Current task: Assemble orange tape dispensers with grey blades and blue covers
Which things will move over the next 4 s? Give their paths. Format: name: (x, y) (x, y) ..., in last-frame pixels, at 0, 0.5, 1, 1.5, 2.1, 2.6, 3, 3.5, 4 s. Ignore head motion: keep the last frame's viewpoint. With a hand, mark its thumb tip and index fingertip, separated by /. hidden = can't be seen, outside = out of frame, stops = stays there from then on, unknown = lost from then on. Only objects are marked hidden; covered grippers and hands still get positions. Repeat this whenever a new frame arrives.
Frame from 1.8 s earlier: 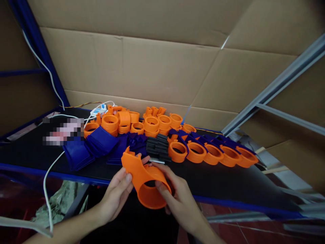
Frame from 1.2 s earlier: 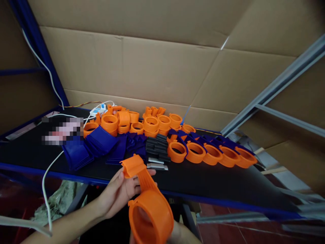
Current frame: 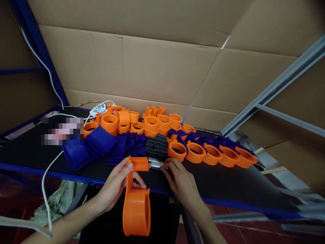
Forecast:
orange tape dispenser body: (136, 200) (141, 200) (140, 206) (140, 208) (138, 209) (139, 204) (143, 201) (144, 206) (136, 204)
grey serrated blade: (156, 165) (159, 164) (149, 169) (146, 168) (145, 167) (145, 167) (140, 161) (144, 165) (135, 163)
black roller: hidden hidden hidden hidden hidden (160, 157) (157, 168) (145, 169) (135, 167)
left hand: (134, 162)/(142, 164) (139, 165)/(141, 166) (147, 179)/(145, 172) (147, 179)/(145, 174) (144, 173)/(144, 172) (145, 178)/(144, 170) (140, 168)/(141, 164) (145, 174)/(146, 168) (137, 167)/(142, 162)
right hand: (164, 167)/(162, 168) (167, 164)/(167, 166) (159, 168)/(159, 170) (155, 169)/(152, 166) (166, 158)/(163, 152) (169, 160)/(163, 154) (165, 172)/(162, 168) (153, 176)/(146, 170) (151, 187)/(140, 181)

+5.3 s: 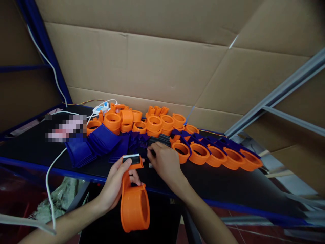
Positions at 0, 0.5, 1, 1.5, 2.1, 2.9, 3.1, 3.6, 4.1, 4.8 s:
orange tape dispenser body: (134, 197) (135, 200) (128, 206) (133, 207) (132, 209) (135, 212) (135, 212) (152, 213) (139, 199) (125, 201)
grey serrated blade: (131, 156) (132, 156) (133, 157) (135, 160) (136, 163) (138, 170) (136, 169) (145, 167) (136, 164) (129, 157)
black roller: (132, 160) (133, 161) (136, 163) (136, 165) (136, 168) (137, 175) (136, 174) (146, 173) (139, 168) hidden
small blue side cap: hidden (147, 161) (149, 166) (148, 167) (145, 171) (148, 181) (147, 180) (157, 177) (146, 171) (118, 170)
left hand: (132, 158)/(139, 159) (134, 159)/(138, 159) (132, 159)/(142, 165) (136, 162)/(138, 164) (142, 172)/(141, 167) (144, 178)/(142, 171) (143, 178)/(142, 170) (137, 175)/(151, 162) (132, 175)/(137, 158) (116, 169)/(139, 160)
right hand: (150, 149)/(150, 152) (150, 161)/(150, 160) (149, 172)/(145, 150) (148, 174)/(144, 153) (148, 179)/(142, 159) (153, 183)/(144, 164) (152, 184)/(143, 163) (157, 180)/(150, 159) (140, 226)/(143, 200) (148, 162)/(146, 174)

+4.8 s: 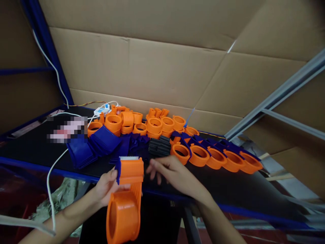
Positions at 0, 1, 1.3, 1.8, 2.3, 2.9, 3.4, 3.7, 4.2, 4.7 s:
orange tape dispenser body: (126, 202) (142, 182) (144, 180) (147, 181) (141, 189) (141, 194) (146, 190) (192, 177) (230, 130) (231, 141)
grey serrated blade: (129, 158) hidden hidden hidden (124, 173) (127, 189) (120, 167) hidden hidden hidden
small blue side cap: (118, 171) (123, 160) (123, 158) (126, 164) (129, 191) (132, 212) (125, 180) (163, 173) hidden hidden
blue plastic cover: (122, 147) (133, 132) (147, 157) (150, 162) (151, 187) (155, 198) (152, 180) (185, 162) (223, 123) (227, 134)
left hand: (117, 170)/(139, 162) (126, 159)/(129, 151) (127, 158)/(128, 152) (132, 165)/(126, 154) (140, 193)/(132, 158) (144, 216)/(142, 172) (137, 181)/(131, 159) (144, 191)/(143, 160) (146, 181)/(155, 181) (150, 183)/(158, 192)
right hand: (148, 163)/(146, 176) (146, 133)/(147, 132) (167, 167)/(164, 166) (169, 174)/(164, 173) (160, 185)/(156, 173) (153, 180)/(152, 180) (155, 202)/(153, 178) (199, 163)/(190, 154) (231, 124)/(234, 123) (230, 138)/(231, 136)

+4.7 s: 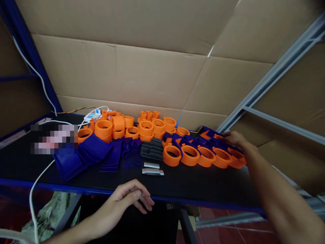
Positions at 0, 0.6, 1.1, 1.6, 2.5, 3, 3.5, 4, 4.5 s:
orange tape dispenser body: (182, 131) (182, 131) (198, 116) (122, 212) (123, 206) (125, 207) (126, 213) (122, 214) (122, 211)
grey serrated blade: hidden hidden hidden hidden (147, 172) (149, 171) (139, 171) (136, 169) (133, 165)
left hand: (142, 188)/(150, 197) (144, 193)/(151, 200) (144, 194)/(153, 199) (121, 180)/(134, 164) (132, 173)/(137, 170) (138, 176)/(139, 171) (142, 183)/(144, 176) (134, 175)/(141, 173) (132, 171)/(137, 169)
right hand: (219, 135)/(220, 134) (182, 129)/(181, 128) (207, 112)/(203, 113) (144, 209)/(136, 208) (155, 174)/(155, 173) (153, 170)/(153, 168) (140, 171)/(137, 164) (150, 150)/(148, 144) (154, 154)/(150, 150)

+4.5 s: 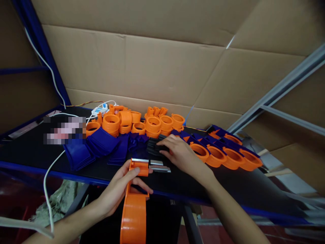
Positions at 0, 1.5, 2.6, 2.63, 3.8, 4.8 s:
orange tape dispenser body: (134, 205) (126, 201) (131, 202) (131, 202) (128, 210) (143, 212)
grey serrated blade: (140, 161) (124, 155) (126, 157) (126, 157) (134, 162) (142, 165)
black roller: (158, 144) (125, 160) (128, 161) (128, 161) (134, 167) (143, 171)
small blue side cap: hidden hidden (146, 162) (145, 161) (144, 169) (154, 176)
left hand: (140, 166)/(144, 165) (128, 160)/(134, 161) (130, 162)/(133, 159) (131, 162)/(133, 159) (141, 172)/(140, 166) (134, 172)/(147, 161)
right hand: (162, 151)/(157, 146) (147, 161)/(143, 157) (150, 163)/(146, 150) (150, 164)/(145, 150) (148, 176)/(142, 159) (155, 181)/(151, 163)

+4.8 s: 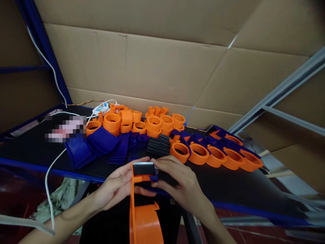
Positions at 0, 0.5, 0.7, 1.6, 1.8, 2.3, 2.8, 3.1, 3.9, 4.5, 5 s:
orange tape dispenser body: (143, 210) (137, 194) (137, 201) (128, 197) (129, 194) (136, 174) (141, 181) (143, 182) (144, 181) (145, 182) (138, 181)
grey serrated blade: (143, 163) (132, 164) (130, 152) (118, 155) (116, 152) hidden hidden hidden hidden hidden hidden
black roller: (144, 169) (136, 167) hidden hidden hidden hidden hidden hidden hidden hidden hidden
small blue side cap: (154, 174) (142, 166) (115, 168) (111, 170) (112, 166) (115, 153) (117, 160) (119, 163) (121, 162) (121, 163) (119, 168)
blue plastic cover: hidden (120, 145) (120, 145) (122, 143) (122, 141) (149, 150) (144, 160) (148, 161) (148, 163) (146, 164) (143, 167)
left hand: (134, 170)/(148, 160) (133, 180)/(136, 154) (117, 158)/(138, 155) (110, 166)/(129, 151) (109, 160)/(128, 150) (117, 153)/(123, 148) (125, 161)/(124, 148) (127, 164)/(125, 149) (129, 164)/(126, 152) (132, 166)/(127, 154) (128, 168)/(123, 152)
right hand: (155, 179)/(151, 161) (141, 202)/(141, 199) (146, 198)/(145, 196) (127, 155)/(131, 158) (132, 143)/(136, 151) (169, 159)/(167, 152) (166, 172)/(163, 164) (167, 174)/(162, 166) (167, 174)/(164, 171) (166, 176)/(161, 169) (163, 186)/(156, 174)

